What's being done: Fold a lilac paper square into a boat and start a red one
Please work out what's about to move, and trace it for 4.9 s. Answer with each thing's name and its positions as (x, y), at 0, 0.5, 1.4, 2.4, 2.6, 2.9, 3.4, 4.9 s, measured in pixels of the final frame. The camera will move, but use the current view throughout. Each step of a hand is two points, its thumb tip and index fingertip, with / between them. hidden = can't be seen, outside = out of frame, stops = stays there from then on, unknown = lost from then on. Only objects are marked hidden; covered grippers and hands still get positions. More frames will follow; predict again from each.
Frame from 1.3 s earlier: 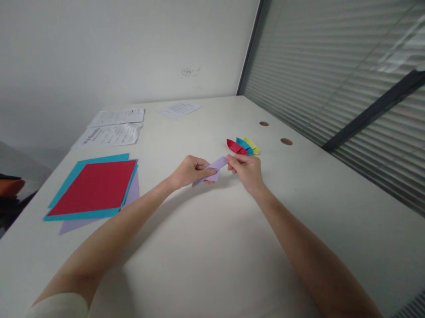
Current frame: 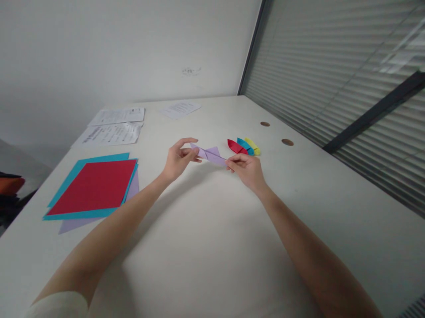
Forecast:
lilac paper boat: (211, 155) (209, 176) (210, 172) (212, 172) (212, 172) (212, 172) (211, 168) (197, 162)
left hand: (201, 150)/(199, 148) (202, 174)/(196, 176) (203, 173)/(207, 171) (205, 173)/(200, 173) (205, 174)/(201, 173) (205, 173)/(202, 174) (204, 167)/(199, 158) (216, 170)/(214, 168)
right hand: (224, 162)/(227, 164) (219, 176)/(221, 179) (216, 179)/(215, 177) (223, 172)/(224, 173) (224, 172)/(225, 172) (224, 171)/(225, 172) (224, 169)/(227, 165) (217, 166)/(216, 171)

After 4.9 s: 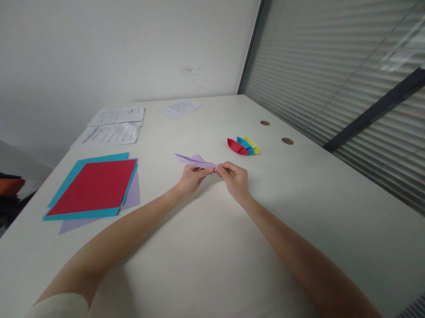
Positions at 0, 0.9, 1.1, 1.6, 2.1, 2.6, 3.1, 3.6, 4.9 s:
lilac paper boat: (197, 162) (207, 161) (208, 160) (211, 163) (214, 170) (214, 171) (212, 170) (212, 171) (216, 175)
left hand: (216, 170)/(214, 168) (206, 159)/(206, 160) (206, 158)/(206, 159) (204, 158)/(203, 160) (209, 176)/(213, 174) (210, 181)/(215, 172) (209, 183)/(211, 167) (202, 174)/(203, 163) (206, 175)/(203, 170)
right hand: (217, 166)/(216, 171) (220, 164)/(220, 170) (222, 164)/(221, 170) (222, 164)/(221, 170) (219, 172)/(218, 172) (212, 187)/(215, 176) (212, 190)/(216, 177) (217, 189)/(217, 177) (233, 176)/(232, 177)

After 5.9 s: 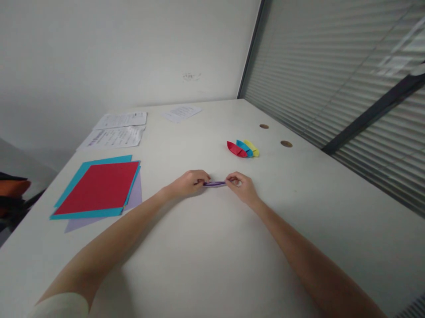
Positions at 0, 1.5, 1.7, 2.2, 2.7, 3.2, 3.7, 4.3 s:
lilac paper boat: (214, 184) (210, 179) stops
left hand: (205, 183)/(209, 185) (203, 182)/(204, 184) (204, 182)/(203, 183) (201, 179)/(200, 180) (197, 178)/(198, 180) (196, 177)/(196, 178) (202, 182)/(200, 177) (198, 179)/(196, 179)
right hand: (226, 181)/(226, 182) (217, 183)/(217, 184) (218, 183)/(218, 185) (220, 182)/(218, 183) stops

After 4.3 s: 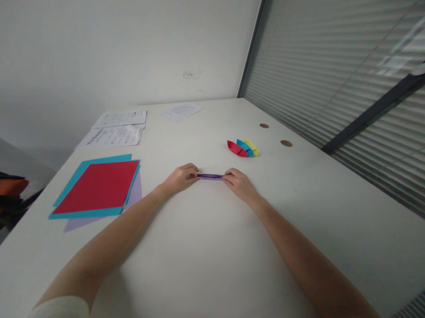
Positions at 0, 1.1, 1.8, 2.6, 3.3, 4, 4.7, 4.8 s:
left hand: (199, 178)/(197, 178) (205, 179)/(205, 177) (206, 179)/(205, 178) (206, 180)/(206, 179) (205, 179)/(206, 181) (205, 179)/(205, 181) (207, 180)/(206, 186) (208, 181)/(205, 188)

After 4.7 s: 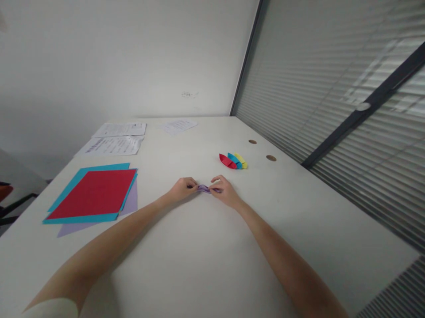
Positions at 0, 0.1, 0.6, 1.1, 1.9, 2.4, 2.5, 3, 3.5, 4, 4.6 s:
left hand: (199, 187)/(198, 192) (200, 188)/(197, 194) (196, 190)/(195, 194) (191, 192)/(192, 195) (192, 191)/(192, 192) (191, 192)/(193, 194) stops
right hand: (210, 189)/(207, 191) (210, 190)/(207, 192) (206, 191)/(204, 193) (203, 192)/(202, 194) (204, 192)/(203, 192) (203, 194)/(202, 193) stops

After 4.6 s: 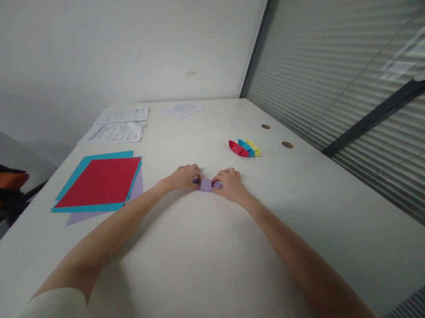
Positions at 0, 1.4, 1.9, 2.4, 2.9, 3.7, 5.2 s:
lilac paper boat: (207, 185) (207, 182) (207, 183) (206, 183) (207, 183) (208, 176) (210, 182)
left hand: (198, 185)/(200, 184) (198, 181)/(200, 182) (199, 183)/(200, 184) (199, 183)/(198, 184) (199, 183)/(200, 183) (201, 175)/(203, 172) (208, 178)/(207, 179)
right hand: (212, 188)/(213, 185) (212, 185)/(213, 182) (212, 186)/(212, 183) (212, 186)/(212, 183) (212, 186)/(212, 183) (214, 179)/(214, 178) (217, 178)/(210, 179)

